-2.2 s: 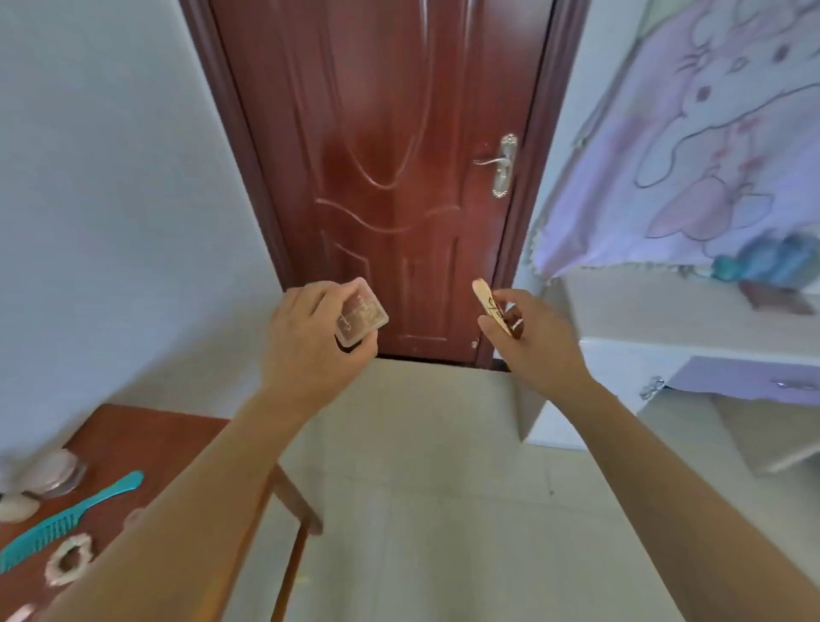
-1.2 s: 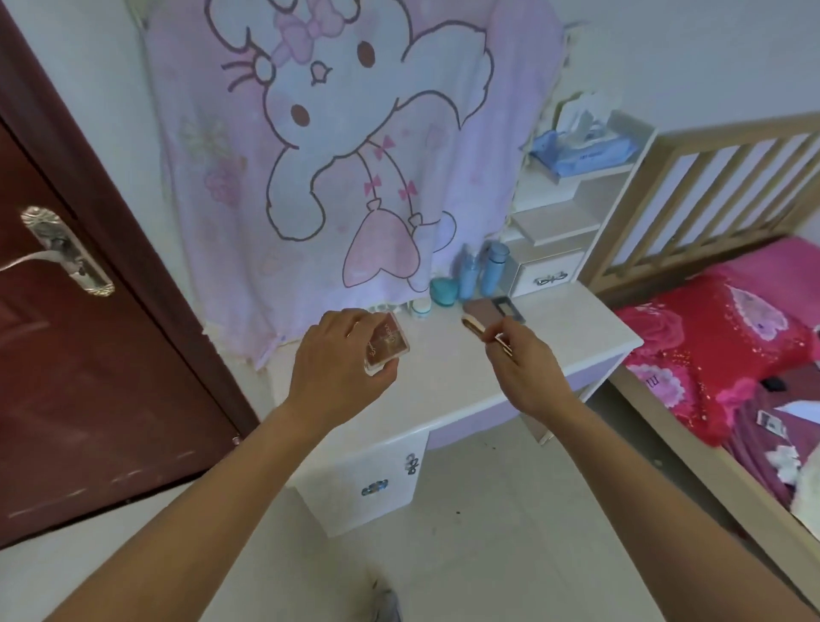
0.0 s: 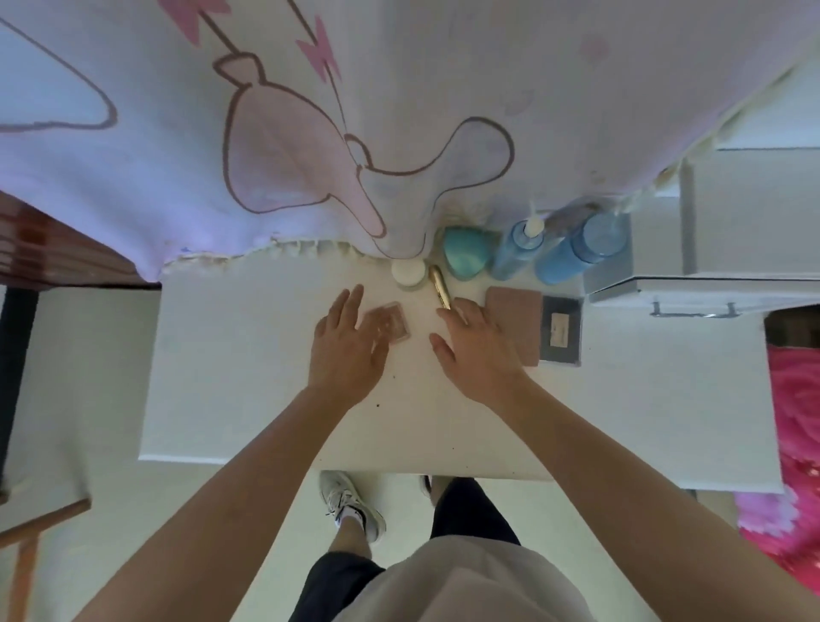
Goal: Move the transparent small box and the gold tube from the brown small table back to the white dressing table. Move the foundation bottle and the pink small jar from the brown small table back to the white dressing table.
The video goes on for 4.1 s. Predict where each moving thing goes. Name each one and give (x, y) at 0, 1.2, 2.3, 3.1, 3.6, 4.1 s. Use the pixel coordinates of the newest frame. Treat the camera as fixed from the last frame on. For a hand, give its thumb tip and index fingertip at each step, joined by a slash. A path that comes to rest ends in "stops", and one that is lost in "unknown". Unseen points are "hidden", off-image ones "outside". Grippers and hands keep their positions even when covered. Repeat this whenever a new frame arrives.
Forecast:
left hand: (381, 336)/(377, 312) outside outside outside outside outside
right hand: (436, 332)/(442, 306) outside outside outside outside outside

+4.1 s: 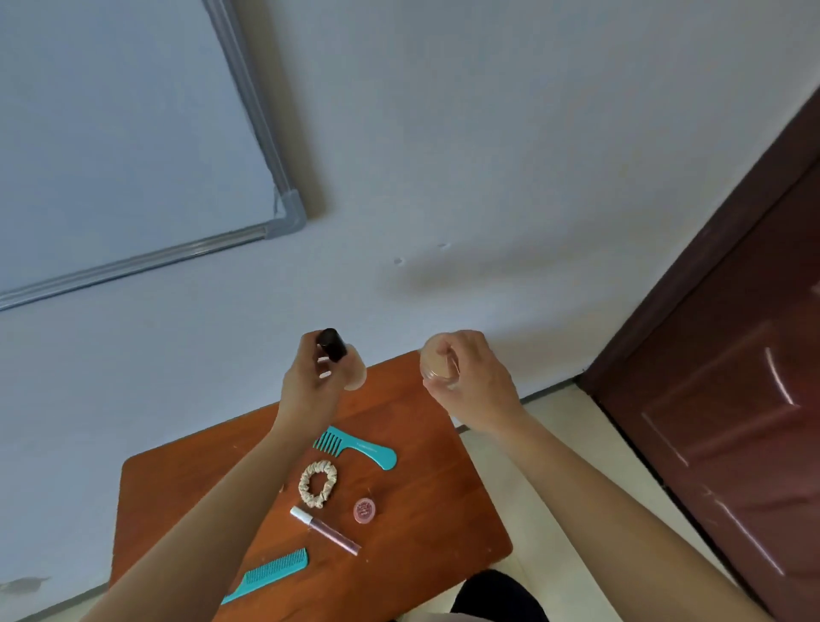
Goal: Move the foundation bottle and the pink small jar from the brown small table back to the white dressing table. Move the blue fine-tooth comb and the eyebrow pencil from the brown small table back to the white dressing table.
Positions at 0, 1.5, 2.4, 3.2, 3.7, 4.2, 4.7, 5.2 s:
foundation bottle with black cap: (343, 359) hidden hidden outside outside stops
round pink jar: (439, 360) hidden hidden outside outside stops

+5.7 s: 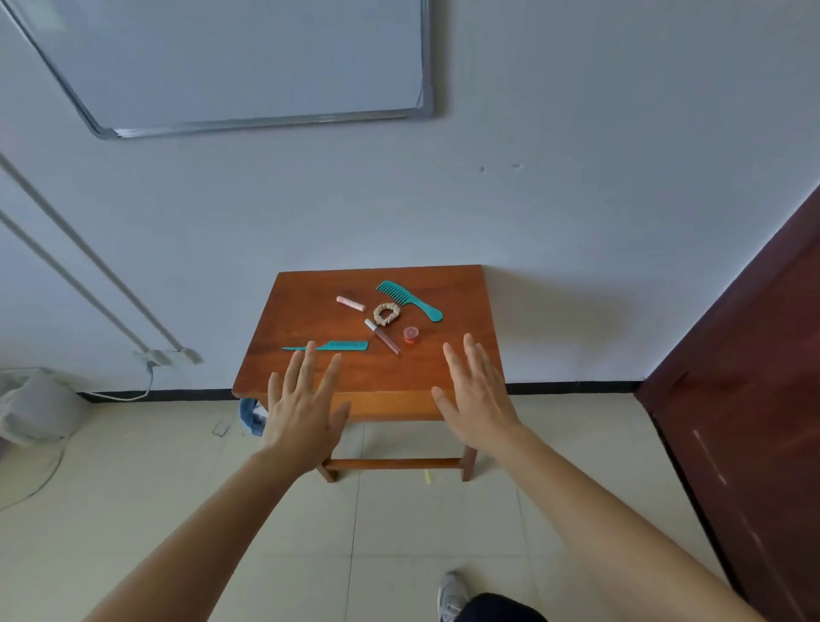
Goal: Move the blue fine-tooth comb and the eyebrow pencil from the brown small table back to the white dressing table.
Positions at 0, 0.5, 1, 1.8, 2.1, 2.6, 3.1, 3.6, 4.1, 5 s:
teal fine-tooth tail comb: (329, 346) (329, 346) (332, 340) (357, 281) (420, 266) (620, 516) hidden hidden hidden hidden
dark red cosmetic pencil with silver cap: (382, 336) (382, 336) (378, 325) (403, 296) (471, 311) outside hidden hidden hidden hidden
left hand: (352, 395)/(335, 349) (339, 328)/(331, 294) (327, 339)/(336, 326) (346, 283)/(349, 278) (407, 270)/(419, 263) (596, 507)/(636, 507) unknown
right hand: (436, 382)/(452, 337) (395, 319)/(401, 288) (376, 339)/(377, 327) (394, 309)/(399, 299) (453, 327)/(463, 316) outside unknown

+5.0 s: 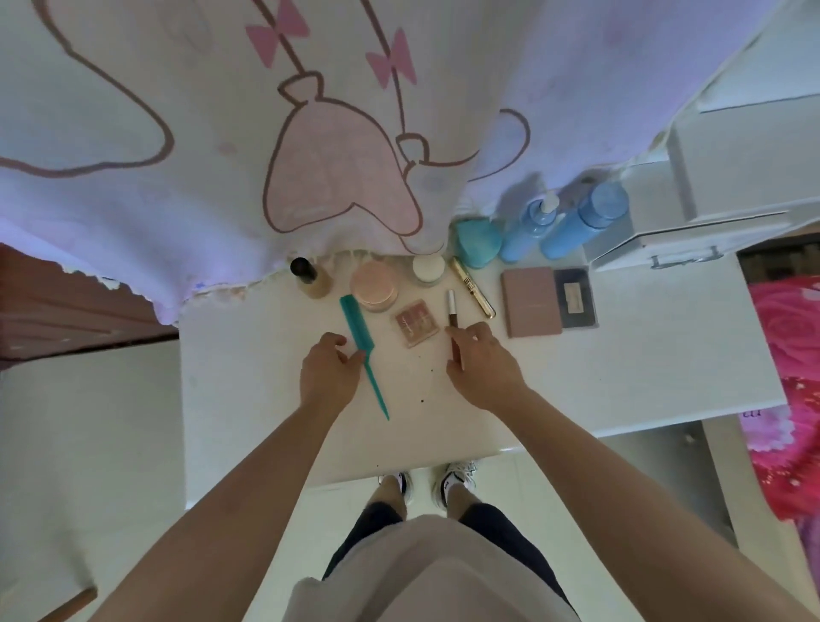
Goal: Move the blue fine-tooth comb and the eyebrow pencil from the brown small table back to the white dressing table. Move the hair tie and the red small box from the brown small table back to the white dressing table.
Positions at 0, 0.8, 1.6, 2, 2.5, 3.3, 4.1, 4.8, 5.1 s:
cream scrunchie hair tie: outside outside outside outside outside outside outside outside (126, 462)
small round red box: outside outside outside outside outside outside outside outside (280, 530)
left hand: (362, 348)/(344, 341) outside unknown
right hand: (452, 358)/(450, 325) (227, 490)/(200, 429) outside outside outside outside outside outside (245, 557)/(274, 524)

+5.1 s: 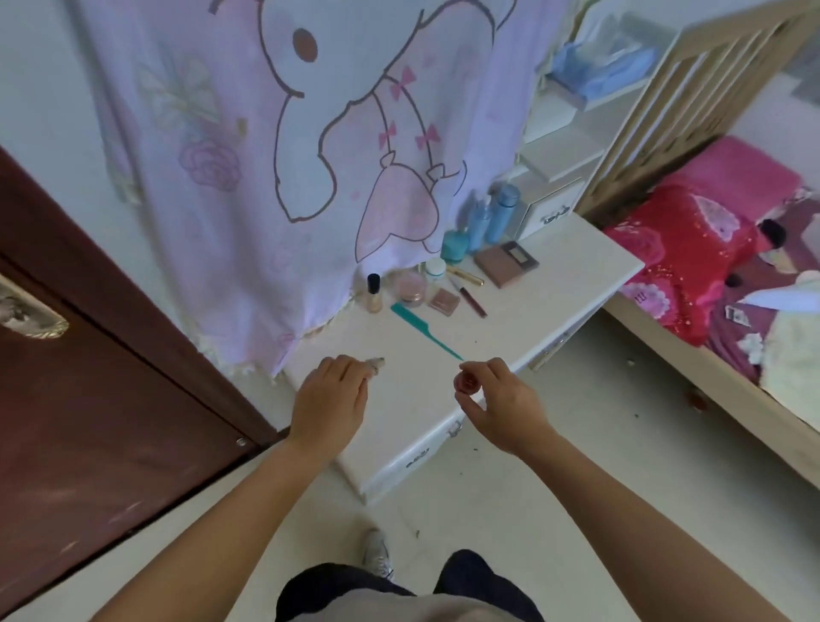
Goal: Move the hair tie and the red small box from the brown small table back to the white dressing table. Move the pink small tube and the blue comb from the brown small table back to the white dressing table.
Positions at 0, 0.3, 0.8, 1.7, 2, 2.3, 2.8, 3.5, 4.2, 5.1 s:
cream scrunchie hair tie: (372, 365) (385, 337) (382, 353) stops
small round red box: (466, 382) (464, 365) (449, 331) stops
left hand: (359, 378)/(361, 378) (375, 345)/(376, 343) (392, 388)/(388, 366) (295, 417)/(248, 429) outside unknown
right hand: (461, 394)/(464, 372) (460, 369)/(460, 353) (453, 348)/(451, 333) (350, 341)/(330, 326) (278, 516)/(227, 479) outside unknown

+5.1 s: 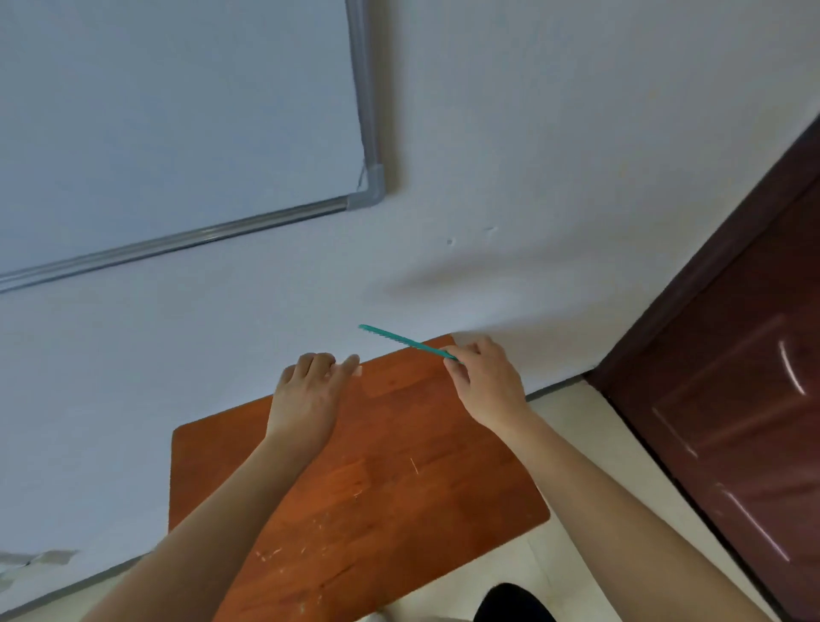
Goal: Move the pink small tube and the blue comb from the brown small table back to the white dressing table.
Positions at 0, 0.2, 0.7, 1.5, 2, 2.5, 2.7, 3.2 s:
small pink tube: (348, 369) (404, 364) outside hidden hidden hidden hidden hidden
teal wide-tooth comb: (414, 344) (474, 367) outside hidden hidden hidden hidden hidden
left hand: (313, 414)/(346, 367) (377, 390)/(402, 360) outside unknown
right hand: (448, 357)/(445, 342) (512, 394)/(512, 379) outside unknown

